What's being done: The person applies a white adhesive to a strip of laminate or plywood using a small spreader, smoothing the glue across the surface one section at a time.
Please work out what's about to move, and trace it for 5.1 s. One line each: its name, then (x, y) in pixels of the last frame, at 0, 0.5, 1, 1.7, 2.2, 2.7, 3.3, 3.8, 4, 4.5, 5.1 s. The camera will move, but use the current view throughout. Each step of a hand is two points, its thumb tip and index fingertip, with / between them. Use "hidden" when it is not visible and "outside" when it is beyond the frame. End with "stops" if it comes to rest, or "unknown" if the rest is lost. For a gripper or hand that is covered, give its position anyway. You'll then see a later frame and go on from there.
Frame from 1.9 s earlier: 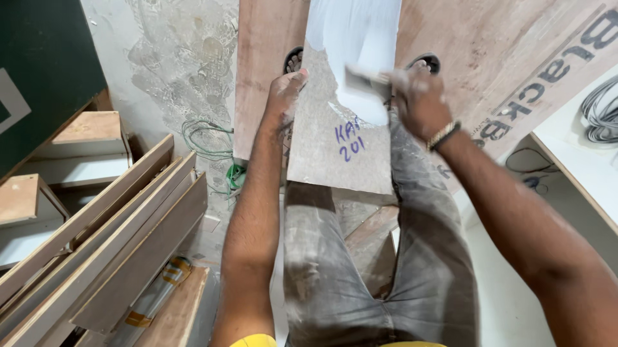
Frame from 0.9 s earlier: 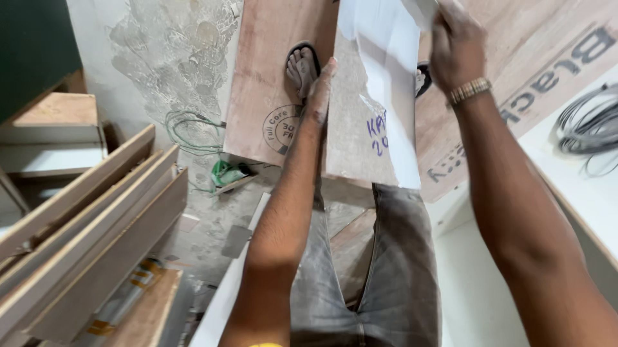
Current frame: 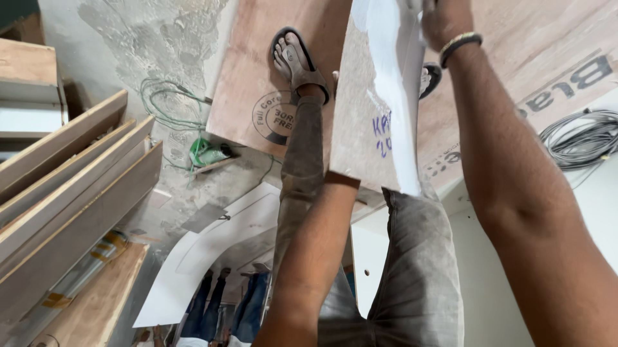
long glue-coated laminate strip: (380, 92) (382, 62) (388, 79) (386, 76) (384, 72) (381, 79) (369, 88) (375, 49) (378, 50) (390, 33) (380, 48)
small flat glue spreader: (352, 83) (310, 89) (397, 51) (393, 106) (408, 76) (375, 202) (419, 155) (310, 73) outside (315, 167) (378, 95)
left hand: (341, 96)/(369, 82) (338, 94)/(368, 77) (340, 101)/(366, 80) (337, 111)/(361, 86) (335, 106)/(368, 79) (328, 103)/(365, 79) (315, 107)/(355, 78) (316, 119)/(352, 85) (319, 122)/(354, 87) (324, 126)/(359, 91) (307, 127)/(342, 92)
right hand: (429, 2)/(425, 8) (343, 119)/(335, 99) (419, 72)/(412, 59) (413, 146)/(409, 125) (430, 110)/(421, 90) (417, 205)/(399, 189) (444, 171)/(436, 170) (357, 85)/(343, 64) (430, 5)/outside (359, 184)/(338, 168) (408, 111)/(394, 94)

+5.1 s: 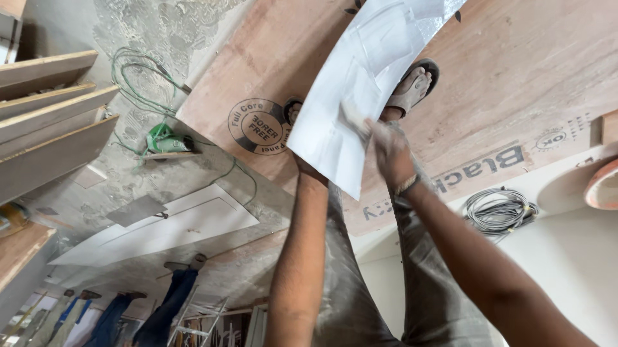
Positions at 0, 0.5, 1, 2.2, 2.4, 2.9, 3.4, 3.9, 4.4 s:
long glue-coated laminate strip: (365, 82) (363, 86) outside stops
small flat glue spreader: (355, 118) (357, 135) (395, 210) hidden hidden hidden hidden hidden hidden
left hand: (286, 130)/(324, 110) (267, 137)/(306, 114) (223, 163)/(255, 142) unknown
right hand: (376, 138)/(369, 121) (372, 163)/(374, 145) (416, 234)/(402, 209) unknown

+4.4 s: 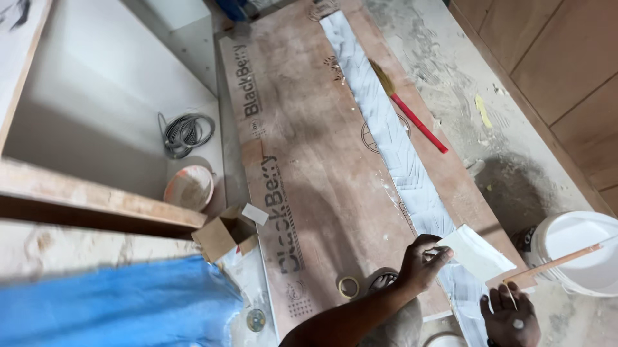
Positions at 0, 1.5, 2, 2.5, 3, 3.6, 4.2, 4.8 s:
small flat glue spreader: (475, 254) outside outside outside outside outside outside (469, 302)
left hand: (451, 257)/(448, 250) outside outside outside outside outside outside outside
right hand: (526, 296)/(511, 284) outside outside outside outside outside outside (482, 304)/(487, 305)

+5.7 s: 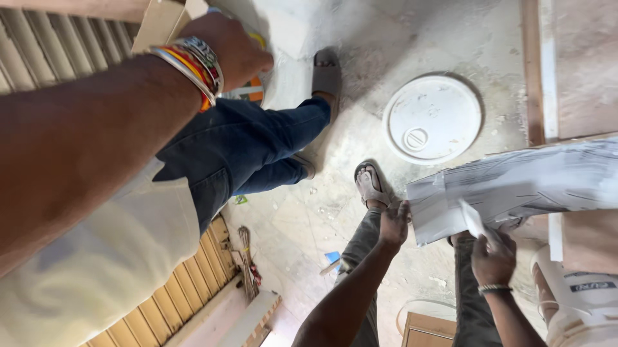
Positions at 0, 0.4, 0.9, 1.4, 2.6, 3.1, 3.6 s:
long glue-coated laminate strip: (526, 183) (528, 187) (552, 183) (596, 173) outside stops
small flat glue spreader: (473, 220) (538, 198) (462, 261) (471, 254) outside outside outside
left hand: (408, 200)/(413, 211) (418, 206)/(419, 213) (405, 203)/(406, 212) (383, 201)/(375, 202) outside outside (196, 320)/(251, 323)
right hand: (487, 235)/(491, 228) (534, 223)/(539, 211) (469, 276)/(475, 268) (479, 270)/(485, 254) outside outside outside

